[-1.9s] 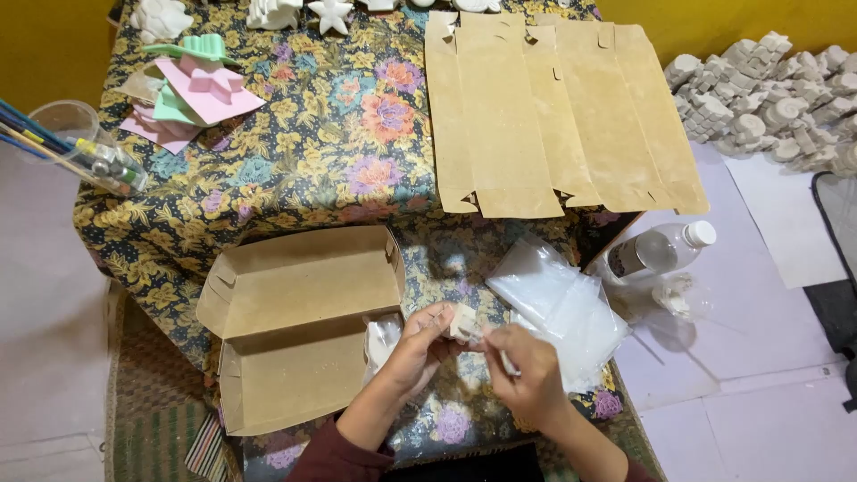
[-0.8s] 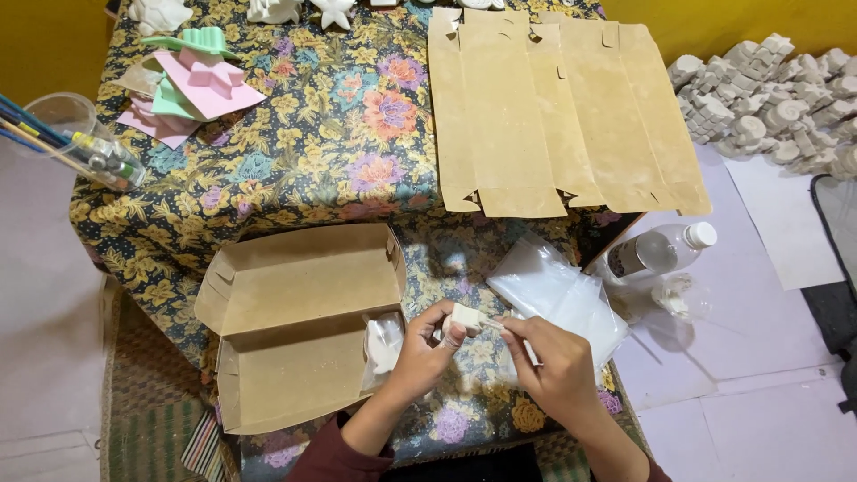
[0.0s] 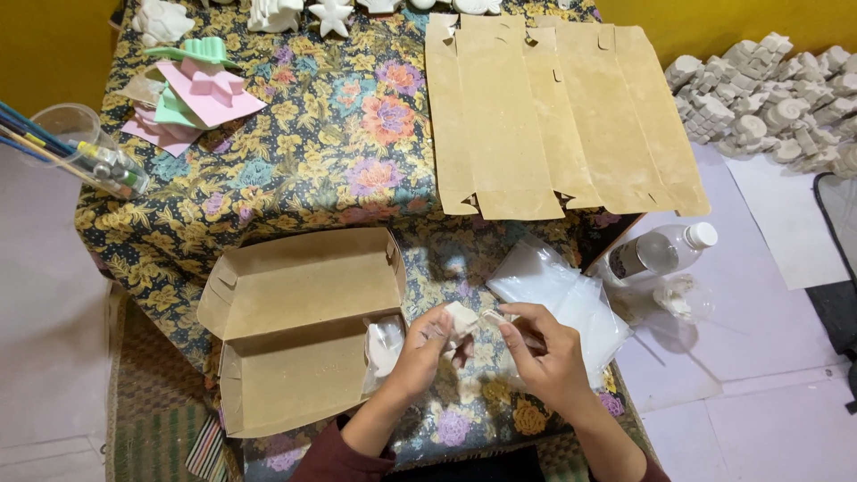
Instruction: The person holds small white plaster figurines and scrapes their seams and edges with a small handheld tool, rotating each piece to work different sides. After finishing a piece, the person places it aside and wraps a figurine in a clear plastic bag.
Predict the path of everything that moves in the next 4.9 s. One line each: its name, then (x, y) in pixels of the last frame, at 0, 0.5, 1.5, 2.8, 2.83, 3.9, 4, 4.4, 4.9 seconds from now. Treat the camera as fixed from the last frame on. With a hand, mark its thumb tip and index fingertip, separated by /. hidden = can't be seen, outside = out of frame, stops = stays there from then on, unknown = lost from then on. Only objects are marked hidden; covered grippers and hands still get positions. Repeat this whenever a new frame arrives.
thin scraping tool: (495, 317) (470, 322) (476, 328) (477, 319) (478, 318) (472, 327) (480, 317) (487, 306) (486, 319)
left hand: (449, 315)/(470, 329) (441, 315)/(448, 293) (441, 312)/(463, 310) (447, 309)/(466, 308) (446, 309)/(464, 310) (450, 311)/(470, 311) (445, 310)/(457, 331) (446, 315)/(459, 322) (447, 313)/(464, 304)
right hand: (505, 330)/(501, 312) (476, 338)/(477, 324) (478, 336)/(479, 331) (484, 333)/(484, 320) (486, 333)/(486, 320) (504, 331)/(481, 329) (504, 323)/(492, 316) (512, 310)/(496, 310) (514, 337)/(493, 321)

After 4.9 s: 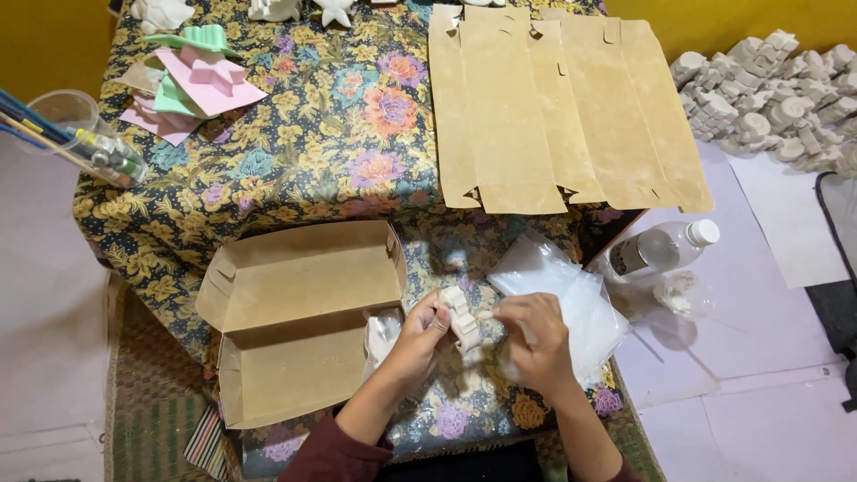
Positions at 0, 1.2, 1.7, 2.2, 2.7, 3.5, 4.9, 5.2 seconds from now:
thin scraping tool: (487, 313) (486, 324) (484, 326) (484, 329) (474, 330) (471, 329) (504, 303) (485, 309)
left hand: (448, 307)/(466, 298) (442, 304)/(451, 287) (440, 302)/(446, 281) (438, 299)/(446, 279) (436, 298)/(447, 291) (437, 297)/(450, 289) (458, 320)/(475, 291) (466, 330)/(482, 295)
right hand: (515, 332)/(495, 315) (489, 338)/(491, 334) (484, 334)/(485, 334) (482, 336)/(486, 331) (479, 333)/(490, 316) (471, 339)/(473, 324) (512, 318)/(509, 312) (498, 317)/(492, 312)

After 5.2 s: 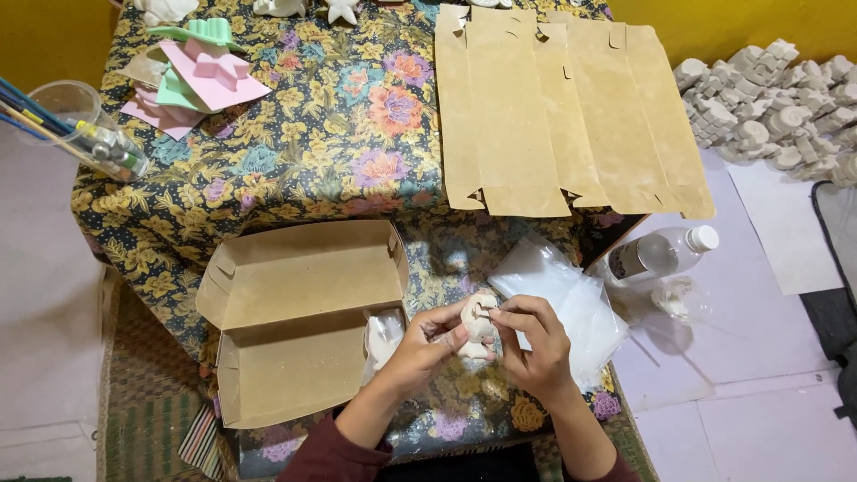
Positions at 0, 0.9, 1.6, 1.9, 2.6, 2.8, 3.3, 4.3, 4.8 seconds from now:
white plaster figurine: (478, 323) (471, 318) (478, 314) (478, 312) (475, 313) (475, 310) (477, 311) (476, 307) (457, 306)
left hand: (470, 331)/(486, 297) (464, 322)/(473, 289) (475, 328)/(480, 291) (473, 325)/(477, 288) (464, 313)/(470, 288) (467, 315)/(470, 287) (469, 316)/(471, 288) (469, 314)/(469, 287) (442, 297)/(461, 282)

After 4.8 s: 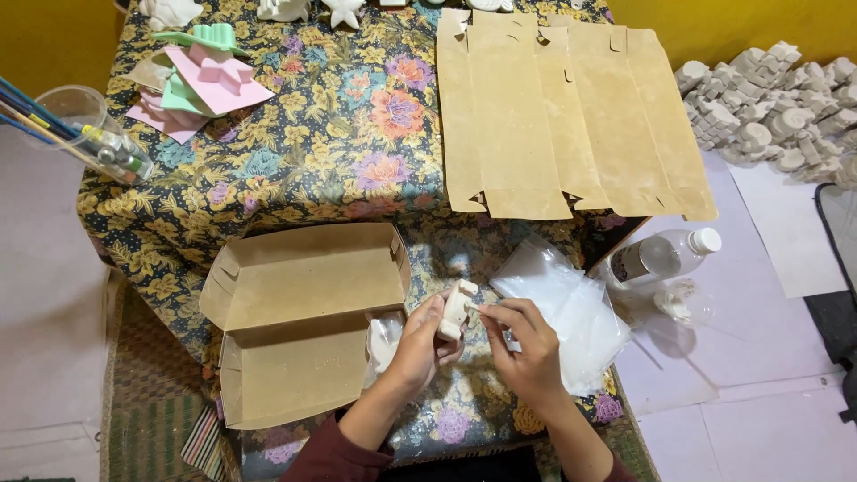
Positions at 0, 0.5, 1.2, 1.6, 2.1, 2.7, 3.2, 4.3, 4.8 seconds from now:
thin scraping tool: (474, 308) (460, 332) (468, 332) (483, 331) (472, 331) (469, 330) (476, 333) (476, 318) (471, 320)
left hand: (442, 301)/(461, 286) (442, 301)/(467, 286) (447, 303)/(471, 291) (454, 307)/(456, 284) (450, 308)/(456, 295) (451, 312)/(445, 300) (451, 310)/(447, 299) (439, 305)/(463, 294) (452, 307)/(471, 291)
right hand: (485, 322)/(483, 307) (477, 342)/(467, 331) (477, 342)/(480, 336) (487, 341)/(488, 333) (487, 338)/(483, 333) (481, 337)/(479, 336) (489, 341)/(483, 335) (497, 333)/(487, 320) (497, 330)/(485, 319)

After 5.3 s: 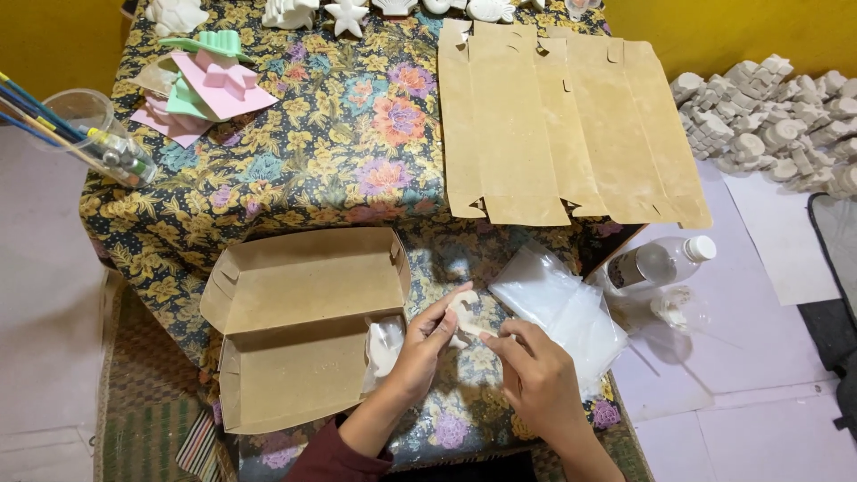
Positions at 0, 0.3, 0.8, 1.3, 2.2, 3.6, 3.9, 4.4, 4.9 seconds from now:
white plaster figurine: (465, 316) (463, 311) (464, 313) (466, 315) (458, 315) (448, 333) stops
thin scraping tool: (473, 331) (480, 323) (479, 320) (479, 321) (486, 311) (462, 336) (469, 317) (448, 348) (452, 337)
left hand: (457, 312)/(468, 285) (464, 317)/(462, 284) (465, 320)/(460, 285) (467, 322)/(466, 286) (449, 310)/(463, 293) (438, 312)/(469, 317) (438, 313)/(467, 319) (433, 313)/(455, 302) (437, 313)/(463, 309)
right hand: (502, 347)/(487, 338) (497, 352)/(491, 331) (497, 346)/(491, 328) (494, 340)/(490, 330) (497, 326)/(496, 318) (484, 350)/(469, 343) (491, 335)/(480, 321) (472, 361)/(457, 359) (476, 350)/(465, 342)

